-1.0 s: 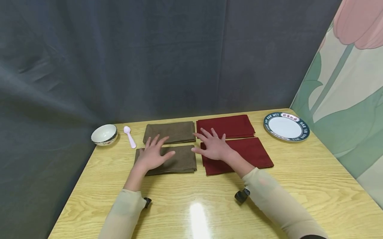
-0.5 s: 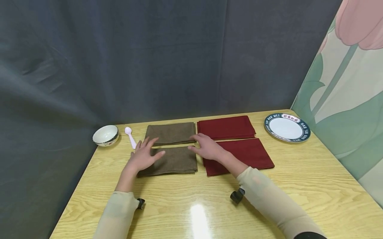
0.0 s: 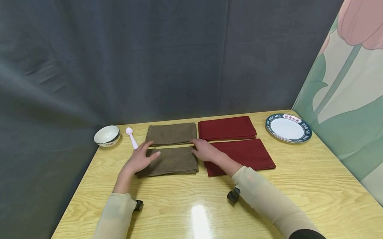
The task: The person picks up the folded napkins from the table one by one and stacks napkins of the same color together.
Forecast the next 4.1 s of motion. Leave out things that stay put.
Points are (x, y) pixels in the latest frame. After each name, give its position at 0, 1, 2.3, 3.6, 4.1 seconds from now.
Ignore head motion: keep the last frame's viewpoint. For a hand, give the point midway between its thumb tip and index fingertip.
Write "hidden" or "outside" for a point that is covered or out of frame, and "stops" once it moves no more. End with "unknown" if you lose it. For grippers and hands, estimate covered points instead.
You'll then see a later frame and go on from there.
folded brown napkin: (168, 161) (168, 162) (168, 162) (170, 150) (171, 145)
left hand: (160, 146) (150, 154) (149, 148) (150, 137) (150, 133)
right hand: (195, 146) (195, 152) (196, 148) (199, 137) (199, 133)

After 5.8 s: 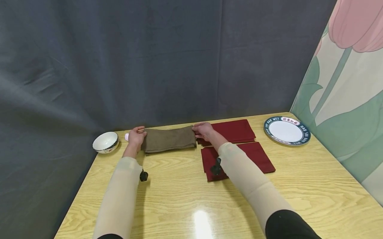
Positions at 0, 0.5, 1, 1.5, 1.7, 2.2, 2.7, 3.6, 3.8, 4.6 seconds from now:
left hand: (149, 129) (147, 131) (147, 129) (161, 127) (169, 131) (187, 142) (197, 149) (205, 151) (207, 151) (209, 148)
right hand: (198, 127) (204, 125) (212, 125) (222, 127) (226, 129) (231, 133) (242, 135) (267, 138) (268, 140) (261, 146)

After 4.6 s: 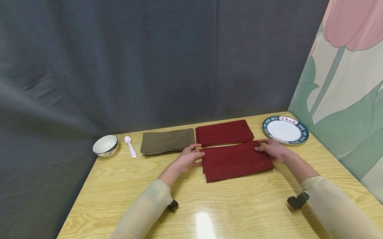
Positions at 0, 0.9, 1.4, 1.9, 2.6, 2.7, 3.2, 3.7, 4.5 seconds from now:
folded dark red napkin: (236, 161) (235, 164) (235, 163) (233, 161) (229, 154) (229, 154) (227, 149) (226, 145) (224, 138)
left hand: (207, 149) (212, 150) (211, 149) (209, 147) (206, 141) (205, 140) (204, 135) (202, 132) (202, 128)
right hand: (259, 145) (257, 143) (255, 143) (255, 141) (252, 135) (252, 134) (249, 130) (249, 125) (249, 121)

